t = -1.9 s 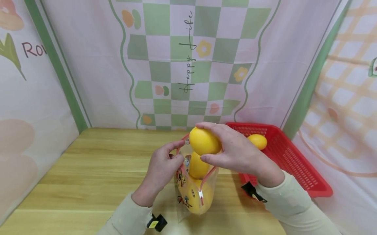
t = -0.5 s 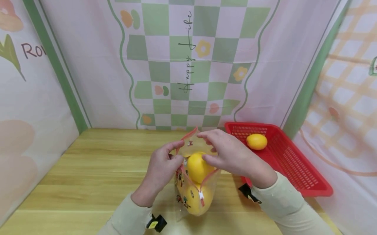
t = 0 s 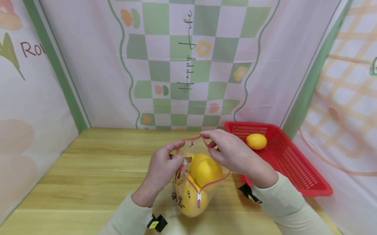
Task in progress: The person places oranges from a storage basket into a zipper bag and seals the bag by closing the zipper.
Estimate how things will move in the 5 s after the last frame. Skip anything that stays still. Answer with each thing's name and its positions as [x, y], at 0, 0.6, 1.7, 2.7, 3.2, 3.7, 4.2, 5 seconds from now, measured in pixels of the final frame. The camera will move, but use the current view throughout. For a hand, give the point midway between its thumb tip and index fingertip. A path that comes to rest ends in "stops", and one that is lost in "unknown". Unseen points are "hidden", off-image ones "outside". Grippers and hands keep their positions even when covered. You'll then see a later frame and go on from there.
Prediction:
right hand: [213, 142] [214, 132] [209, 125] [220, 123] [241, 119] [250, 122] [252, 126] [255, 134]

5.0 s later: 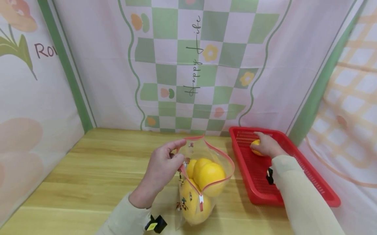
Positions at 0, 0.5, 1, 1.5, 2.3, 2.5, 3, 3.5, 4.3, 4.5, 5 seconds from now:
yellow-orange fruit: [259, 148] [258, 145] [258, 147] [260, 148] [260, 150] [259, 151] [259, 153] [258, 150] [262, 138] [263, 136] [264, 133]
right hand: [260, 139] [260, 143] [261, 146] [266, 149] [268, 148] [268, 150] [264, 151] [263, 147] [265, 133] [266, 130] [267, 127]

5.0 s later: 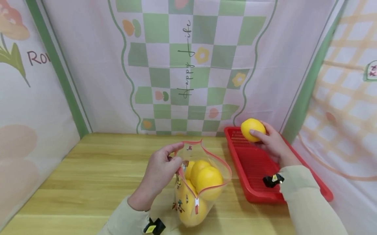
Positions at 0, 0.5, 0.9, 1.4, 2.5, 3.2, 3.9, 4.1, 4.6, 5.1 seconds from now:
yellow-orange fruit: [253, 130] [248, 126] [243, 125] [234, 126] [212, 144] [202, 157] [198, 161] [183, 179] stops
right hand: [260, 125] [255, 121] [251, 120] [243, 122] [219, 141] [205, 158] [205, 159] [209, 157] [213, 155] [220, 154]

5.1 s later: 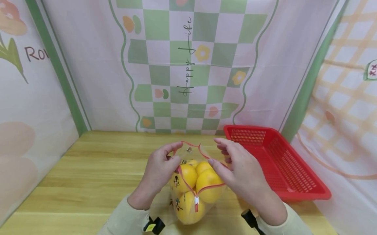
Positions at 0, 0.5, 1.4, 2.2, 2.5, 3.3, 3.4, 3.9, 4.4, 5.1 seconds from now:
left hand: [189, 150] [189, 150] [189, 151] [189, 151] [189, 148] [190, 131] [192, 131] [207, 138] [213, 143] [209, 146]
right hand: [221, 152] [221, 164] [199, 210] [202, 197] [201, 198] [202, 199] [202, 200] [201, 201] [200, 201] [210, 198]

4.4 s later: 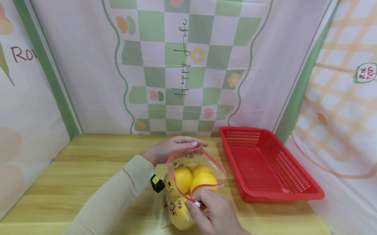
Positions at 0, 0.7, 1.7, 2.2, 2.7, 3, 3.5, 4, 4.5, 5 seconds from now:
clear zipper bag with cartoon prints: [191, 187] [192, 187] [182, 178] [177, 174] stops
yellow-orange fruit: [204, 183] [207, 182] [198, 191] [196, 179] stops
yellow-orange fruit: [180, 180] [180, 182] [173, 186] stops
left hand: [209, 145] [205, 148] [169, 137] [152, 140] [143, 145] [142, 146] [143, 146] [143, 145] [144, 144] [142, 139]
right hand: [198, 204] [208, 201] [224, 170] [222, 151] [218, 148] [219, 149] [223, 148] stops

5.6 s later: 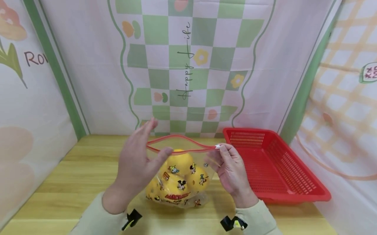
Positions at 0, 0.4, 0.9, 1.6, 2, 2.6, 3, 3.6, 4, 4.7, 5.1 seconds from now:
left hand: [171, 132] [209, 139] [224, 144] [226, 155] [224, 154] [223, 151] [221, 152] [210, 153] [202, 153] [189, 151] [183, 152]

